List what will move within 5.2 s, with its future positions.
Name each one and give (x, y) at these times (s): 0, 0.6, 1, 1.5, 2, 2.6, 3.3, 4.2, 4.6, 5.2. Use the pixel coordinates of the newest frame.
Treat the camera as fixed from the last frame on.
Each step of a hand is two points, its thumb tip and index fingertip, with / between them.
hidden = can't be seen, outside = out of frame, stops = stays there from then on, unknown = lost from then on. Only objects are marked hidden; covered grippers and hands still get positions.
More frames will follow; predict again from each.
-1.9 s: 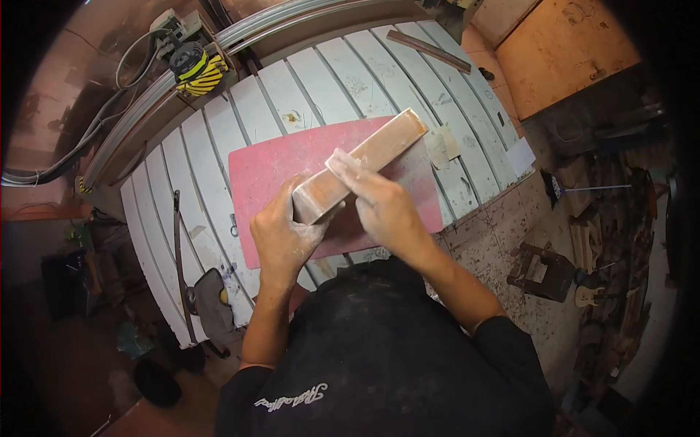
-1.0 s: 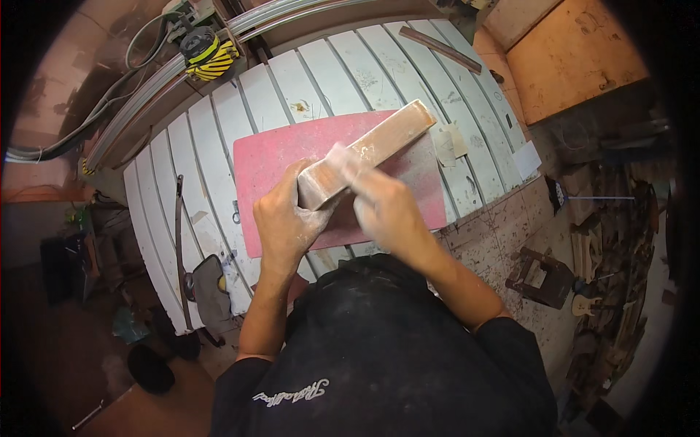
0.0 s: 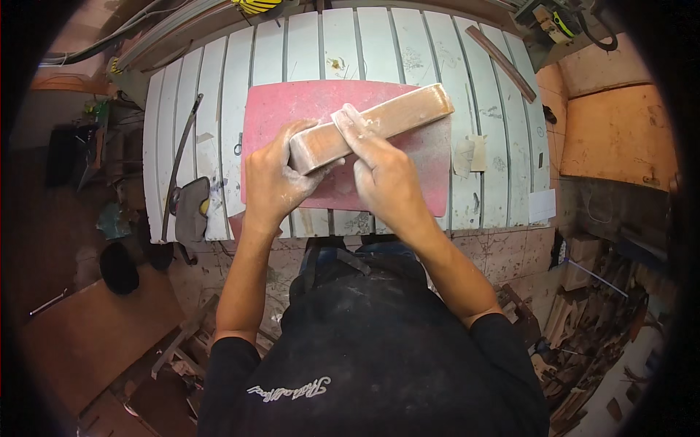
curved wooden guitar body: (374, 126) (374, 123) (375, 122) (375, 121) (377, 120) (376, 117) (373, 117) (375, 116) (363, 126) (355, 127)
small folded piece of sandpaper: (343, 116) (320, 135) (318, 135) (319, 131) (339, 118) (321, 131) (320, 128) (365, 119) (426, 95) (395, 119)
left hand: (326, 164)/(310, 124) (339, 154)/(322, 126) (343, 150)/(323, 125) (339, 150)/(321, 124) (335, 146)/(321, 122) (335, 146)/(320, 120) (336, 146)/(318, 124) (344, 146)/(322, 113) (359, 156)/(330, 111) (357, 157)/(327, 111)
right hand: (354, 169)/(324, 128) (357, 181)/(322, 133) (358, 175)/(328, 129) (358, 165)/(329, 121) (355, 168)/(326, 123) (351, 178)/(320, 132) (347, 177)/(319, 131) (386, 159)/(362, 122) (420, 134)/(399, 103) (424, 141)/(404, 104)

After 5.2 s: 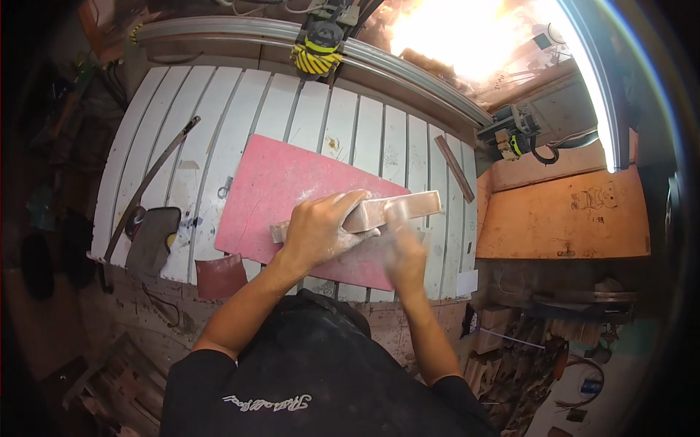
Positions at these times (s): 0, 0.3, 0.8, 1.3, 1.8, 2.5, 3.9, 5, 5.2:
curved wooden guitar body: (381, 213) (385, 206) (352, 215) (313, 199) (297, 202) (303, 237) (360, 219) (366, 227) (365, 226)
small folded piece of sandpaper: (394, 211) hidden hidden hidden hidden hidden (403, 210) (349, 231) (337, 239)
left hand: (373, 236)/(363, 195) (366, 230)/(356, 190) (301, 240)/(283, 188) (239, 184)/(234, 174) (219, 189)/(220, 186) (221, 231)/(233, 225) (337, 256)/(317, 219) (323, 258)/(324, 231) (321, 256)/(323, 231)
right hand: (411, 231)/(406, 202) (436, 215)/(430, 196) (402, 243)/(409, 204) (350, 229)/(364, 187) (334, 231)/(345, 186) (353, 253)/(356, 221) (401, 243)/(405, 211) (351, 262)/(344, 233) (347, 264)/(337, 236)

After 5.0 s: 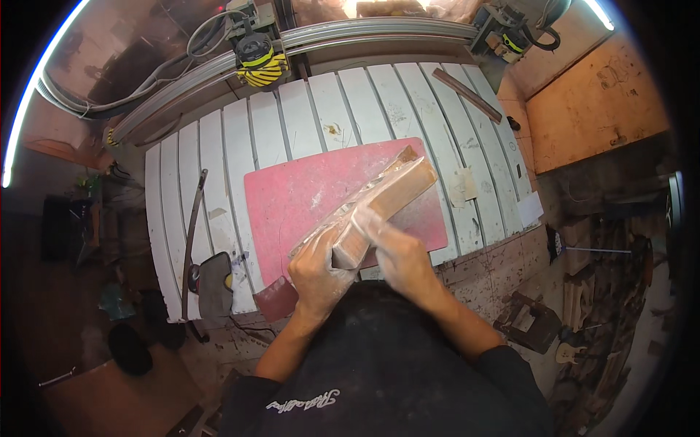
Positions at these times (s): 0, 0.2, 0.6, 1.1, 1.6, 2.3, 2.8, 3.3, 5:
curved wooden guitar body: (380, 204) (379, 204) (374, 200) (376, 202) (375, 204) (371, 199) (368, 196) (369, 196) (364, 194)
small folded piece of sandpaper: (361, 217) (351, 230) (340, 235) (337, 229) (340, 226) (335, 231) (330, 228) (333, 221) (327, 227)
left hand: (351, 251)/(339, 227) (349, 250)/(338, 227) (351, 244)/(333, 221) (349, 248)/(333, 227) (349, 250)/(331, 228) (354, 241)/(327, 220) (348, 238)/(324, 215) (343, 239)/(321, 215) (345, 232)/(319, 209)
right hand: (376, 246)/(355, 222) (371, 250)/(349, 228) (364, 264)/(338, 235) (360, 257)/(335, 226) (366, 251)/(337, 228) (358, 249)/(333, 224) (359, 244)/(332, 214) (359, 246)/(327, 220) (359, 245)/(327, 220)

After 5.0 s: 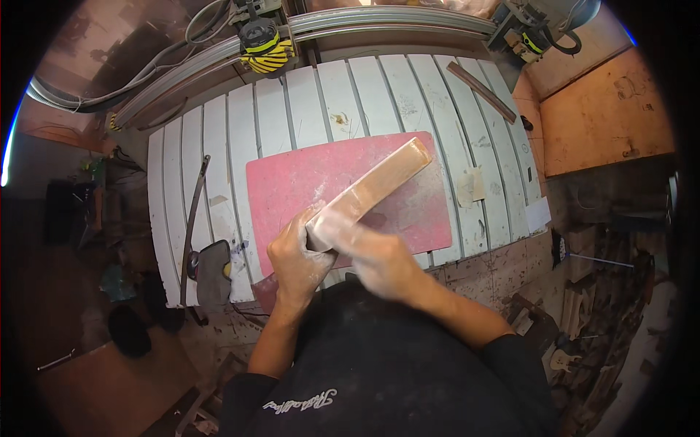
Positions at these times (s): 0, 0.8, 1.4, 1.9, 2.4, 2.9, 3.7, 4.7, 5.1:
curved wooden guitar body: (366, 191) (371, 189) (375, 186) (374, 191) (379, 196) (381, 201) (380, 203) (379, 202) (379, 198)
small folded piece of sandpaper: (326, 225) (430, 143) (401, 202) (413, 242) (371, 219) (363, 237) (353, 254) (362, 248) (367, 226)
left hand: (345, 230)/(319, 205) (352, 231)/(320, 203) (359, 230)/(338, 191) (363, 242)/(350, 230) (358, 244)/(344, 208) (356, 250)/(349, 217) (352, 249)/(346, 216) (346, 249)/(342, 214) (348, 247)/(341, 210)
right hand: (359, 245)/(326, 219) (436, 173)/(422, 144) (415, 207)/(420, 195) (420, 214)/(422, 211) (380, 240)/(372, 224) (378, 253)/(365, 240) (371, 261)/(359, 248) (378, 254)/(367, 243) (375, 248)/(364, 237)

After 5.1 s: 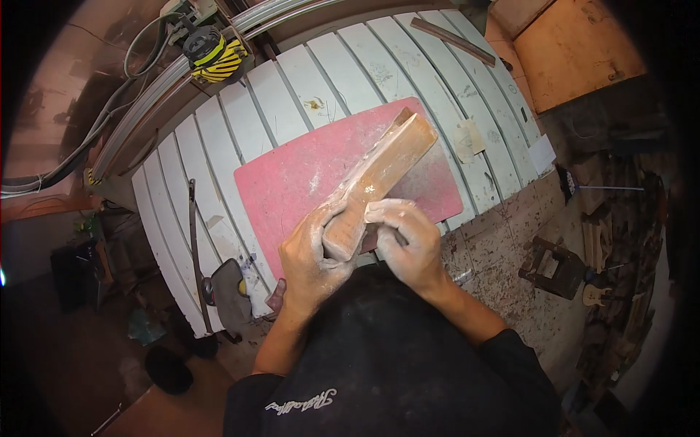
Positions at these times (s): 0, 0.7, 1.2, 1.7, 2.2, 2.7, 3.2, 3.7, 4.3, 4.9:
small folded piece of sandpaper: (371, 212) (371, 212) (375, 216) (375, 221) (374, 230) (374, 237) (370, 246) (369, 243) (357, 226) (357, 228)
left hand: (356, 238)/(337, 202) (352, 245)/(343, 205) (357, 245)/(350, 208) (360, 246)/(351, 211) (361, 249)/(354, 213) (361, 252)/(356, 215) (360, 250)/(353, 215) (360, 250)/(354, 215) (364, 246)/(340, 203) (359, 246)/(336, 190)
right hand: (384, 233)/(369, 224) (382, 239)/(367, 226) (387, 241)/(372, 232) (390, 240)/(376, 230) (391, 250)/(376, 244) (391, 249)/(379, 241) (387, 255)/(375, 247) (389, 251)/(376, 242) (382, 253)/(363, 238) (381, 252)/(354, 227)

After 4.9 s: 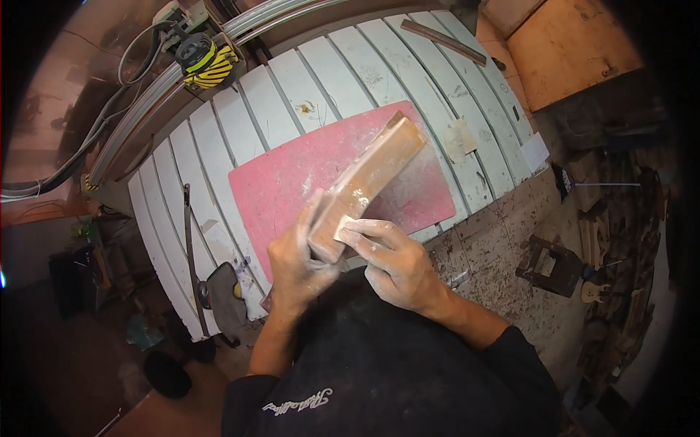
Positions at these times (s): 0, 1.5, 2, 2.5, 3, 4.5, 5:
small folded piece of sandpaper: (343, 228) (326, 234) (331, 230) (335, 210) (325, 205) (319, 189) (347, 174)
left hand: (348, 246)/(322, 192) (341, 243)/(293, 177) (340, 250)/(299, 182) (345, 244)/(298, 178) (344, 242)/(294, 177) (342, 235)/(270, 170) (338, 225)/(289, 166)
right hand: (369, 252)/(340, 228) (350, 257)/(327, 237) (361, 239)/(333, 219) (361, 239)/(330, 217) (352, 247)/(320, 228) (345, 237)/(312, 199) (370, 209)/(341, 181)

